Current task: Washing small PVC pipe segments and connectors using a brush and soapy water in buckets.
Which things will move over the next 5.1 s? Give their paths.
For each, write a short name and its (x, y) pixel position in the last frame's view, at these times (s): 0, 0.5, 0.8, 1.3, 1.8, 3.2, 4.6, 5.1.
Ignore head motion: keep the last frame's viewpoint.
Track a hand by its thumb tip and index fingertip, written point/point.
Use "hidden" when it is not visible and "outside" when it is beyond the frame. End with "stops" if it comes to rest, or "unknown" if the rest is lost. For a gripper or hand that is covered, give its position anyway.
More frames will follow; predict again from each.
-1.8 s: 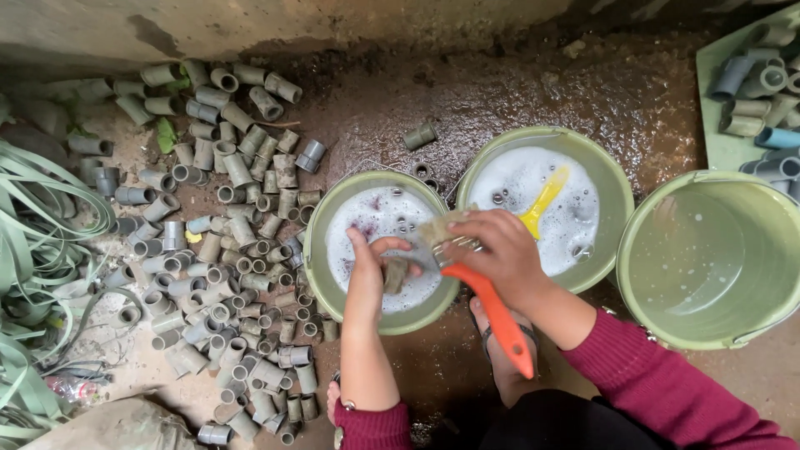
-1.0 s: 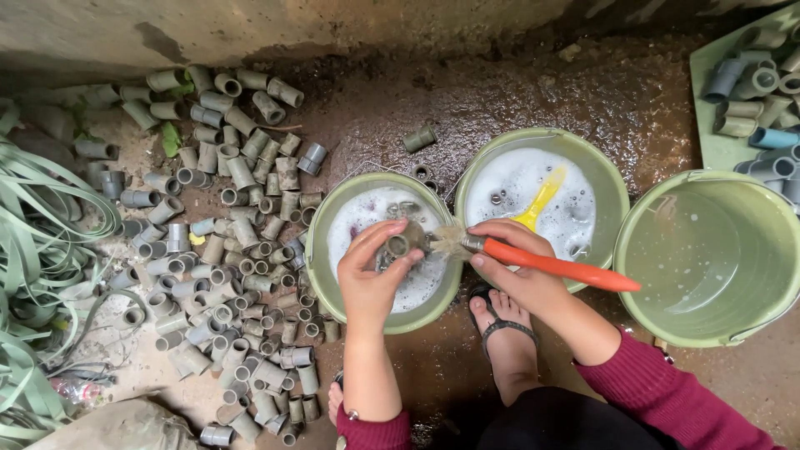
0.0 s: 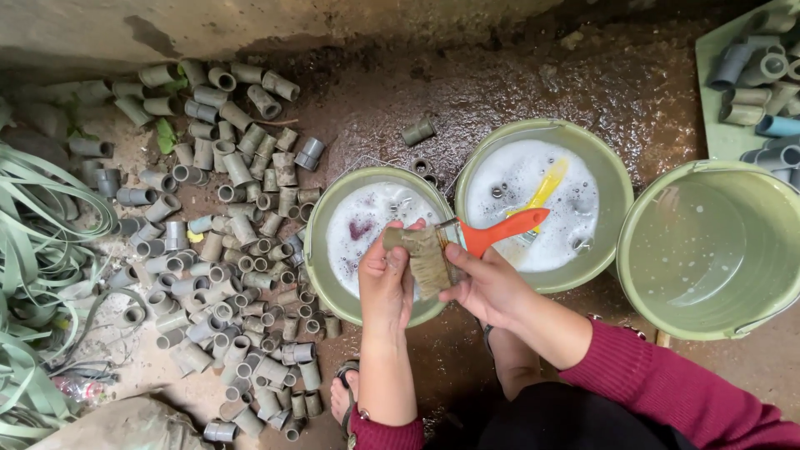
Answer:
orange-handled paintbrush: (472, 239) (482, 281) (485, 240) (513, 224) (518, 235) (508, 233) (499, 234) (490, 253)
olive-grey PVC connector: (400, 240) (408, 248) (406, 241) (407, 241) (408, 240) (417, 233) (408, 236) (412, 231)
left hand: (404, 246)/(407, 223) (407, 241)/(415, 241) (409, 239)/(418, 241) (413, 259)/(416, 249) (391, 238)/(403, 226) (430, 241)/(408, 215) (424, 245)/(394, 215) (418, 243)/(406, 218)
right hand: (447, 248)/(430, 254) (440, 258)/(433, 253) (433, 250)/(439, 234) (486, 215)/(483, 228) (475, 241)/(473, 216) (458, 230)/(471, 210) (454, 233)/(463, 210) (467, 235)/(474, 226)

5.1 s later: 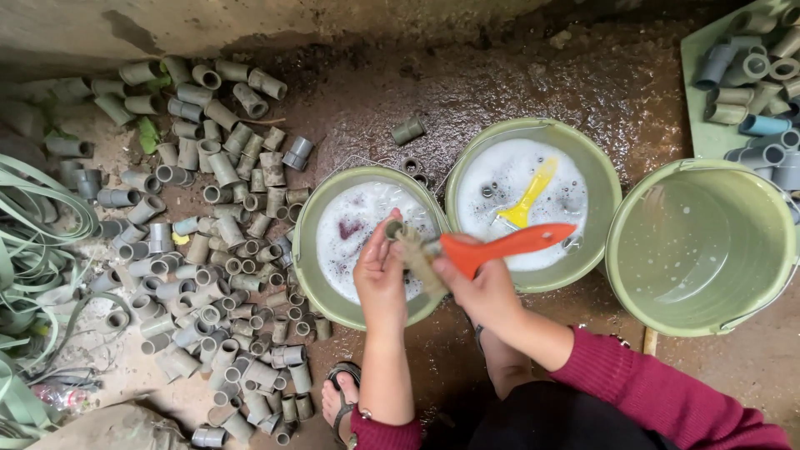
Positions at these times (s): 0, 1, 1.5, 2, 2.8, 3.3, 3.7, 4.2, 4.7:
orange-handled paintbrush: (478, 252) (491, 240) (497, 237) (477, 280) (490, 229) (472, 278) (449, 279) (473, 212) (488, 213)
dark grey PVC connector: hidden hidden hidden (418, 262) (426, 263) (392, 245) (385, 249) (421, 259) (370, 213)
left hand: (405, 243)/(392, 218) (383, 275)/(369, 237) (386, 259)/(396, 241) (434, 278)/(432, 247) (460, 280)/(431, 246) (367, 240)/(397, 231) (359, 244)/(389, 228) (387, 249)/(413, 230) (358, 234)/(395, 232)
right hand: (454, 235)/(461, 225) (451, 243)/(453, 231) (473, 248)/(472, 237) (457, 276)/(448, 254) (464, 219)/(462, 240) (429, 289)/(431, 283) (403, 294)/(405, 273) (423, 221)/(434, 213) (436, 221)/(440, 211)

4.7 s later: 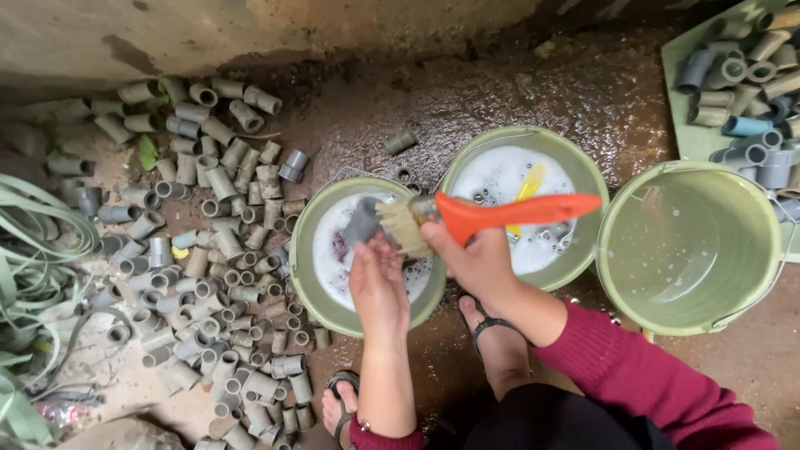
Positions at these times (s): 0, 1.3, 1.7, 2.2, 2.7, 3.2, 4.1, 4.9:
orange-handled paintbrush: (478, 217) (475, 216) (499, 210) (448, 226) (460, 220) (445, 271) (478, 292) (453, 233)
dark grey PVC connector: (362, 221) hidden (394, 267) (394, 249) (383, 240) (377, 243) (395, 296) (384, 269)
left hand: (351, 242)/(387, 239) (431, 268)/(409, 247) (404, 275)/(396, 256) (406, 249)/(394, 244) (392, 245)/(398, 235) (368, 251)/(372, 240) (396, 290)/(397, 295) (389, 257)/(384, 262)
right hand: (428, 227)/(431, 217) (438, 230)/(445, 245) (464, 225)/(466, 237) (412, 226)/(416, 194) (424, 235)/(431, 268) (414, 282)/(415, 260) (444, 274)/(414, 282) (419, 248)/(416, 255)

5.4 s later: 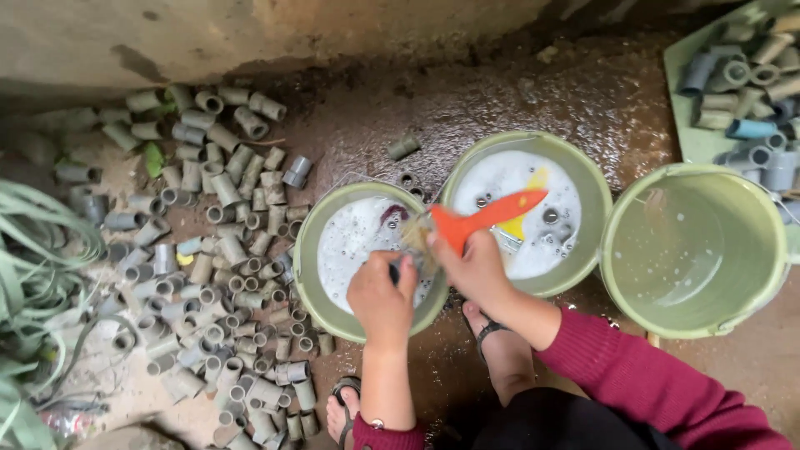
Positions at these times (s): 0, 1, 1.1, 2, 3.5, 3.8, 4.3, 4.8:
orange-handled paintbrush: (465, 225) (446, 234) (457, 239) (448, 273) (459, 280) (486, 288) (458, 283) (504, 224)
dark grey PVC connector: (401, 265) (408, 270) (402, 264) (377, 267) (381, 293) (384, 269) (386, 265) (399, 246)
left hand: (411, 257)/(397, 259) (387, 266)/(403, 258) (371, 255)/(393, 249) (332, 253)/(378, 231) (367, 260)/(391, 252) (360, 245)/(390, 252) (358, 247)/(387, 253) (377, 247)/(388, 230)
right hand: (436, 239)/(438, 243) (434, 250)/(435, 250) (439, 254)/(440, 259) (424, 286)/(418, 262) (419, 299)/(421, 292) (441, 296)/(442, 287) (426, 289)/(412, 272) (478, 207)/(485, 229)

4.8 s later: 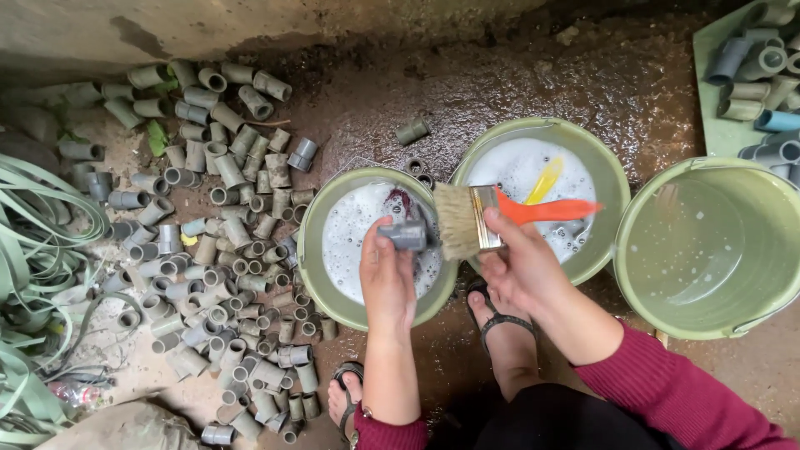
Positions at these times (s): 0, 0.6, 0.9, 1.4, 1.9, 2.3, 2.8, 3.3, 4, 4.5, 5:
orange-handled paintbrush: (512, 214) (487, 236) (506, 235) (495, 219) (515, 226) (523, 245) (475, 277) (492, 278) (497, 249) (534, 263) (598, 222)
dark grey PVC connector: (402, 236) (406, 244) (385, 230) (364, 227) (378, 238) (392, 244) (388, 251) (396, 258) (396, 270) (407, 266) (498, 232)
left hand: (379, 238)/(391, 220) (417, 257)/(400, 238) (393, 249)/(371, 232) (375, 242)/(360, 219) (388, 251)/(364, 228) (373, 244)/(386, 216) (373, 249)/(385, 222) (385, 267)/(398, 237) (387, 272)/(407, 248) (430, 285)/(419, 249) (515, 248)/(485, 201)
right hand: (485, 196)/(492, 219) (438, 248)/(438, 235) (447, 248)/(453, 236) (456, 231)/(465, 223) (473, 241)/(479, 227) (471, 253)/(472, 253) (438, 281)/(438, 278) (457, 288)/(438, 262) (450, 280)/(452, 245) (471, 293)/(477, 246) (532, 219)/(555, 201)

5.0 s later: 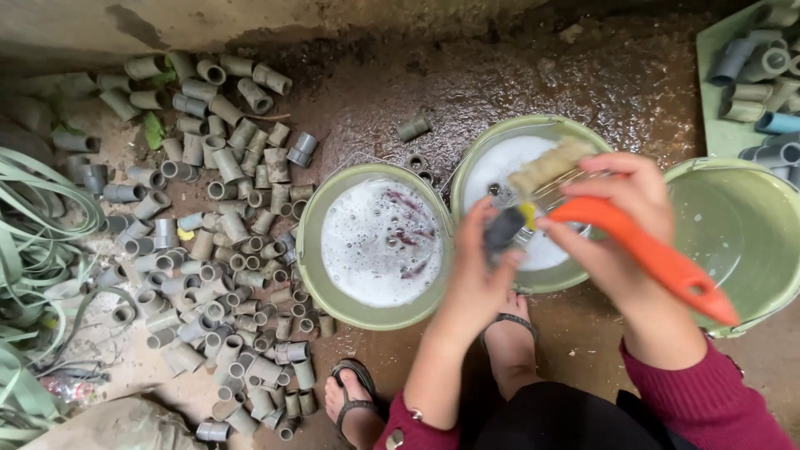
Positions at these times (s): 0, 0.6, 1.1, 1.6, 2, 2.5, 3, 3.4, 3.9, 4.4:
orange-handled paintbrush: (606, 222) (568, 239) (531, 256) (505, 257) (491, 287) (483, 273) (521, 213) (462, 259) (495, 224) (480, 240)
light blue PVC connector: hidden hidden hidden (406, 268) (407, 277) (409, 257) (399, 237) (385, 225) (410, 223) (391, 226)
left hand: (521, 247)/(491, 199) (386, 254)/(374, 238) (378, 284)/(378, 285) (428, 292)/(420, 252) (422, 301)/(422, 266) (378, 242)/(408, 243) (370, 245)/(394, 218) (384, 239)/(382, 215) (400, 241)/(399, 221) (389, 232)/(405, 211)
right hand: (538, 218)/(562, 200) (506, 241)/(518, 209) (489, 268)/(493, 239) (463, 270)/(457, 244) (462, 307)/(443, 288) (448, 279)/(435, 253) (508, 203)/(492, 222) (437, 266)/(430, 243) (461, 231)/(456, 229) (449, 250)/(449, 235)

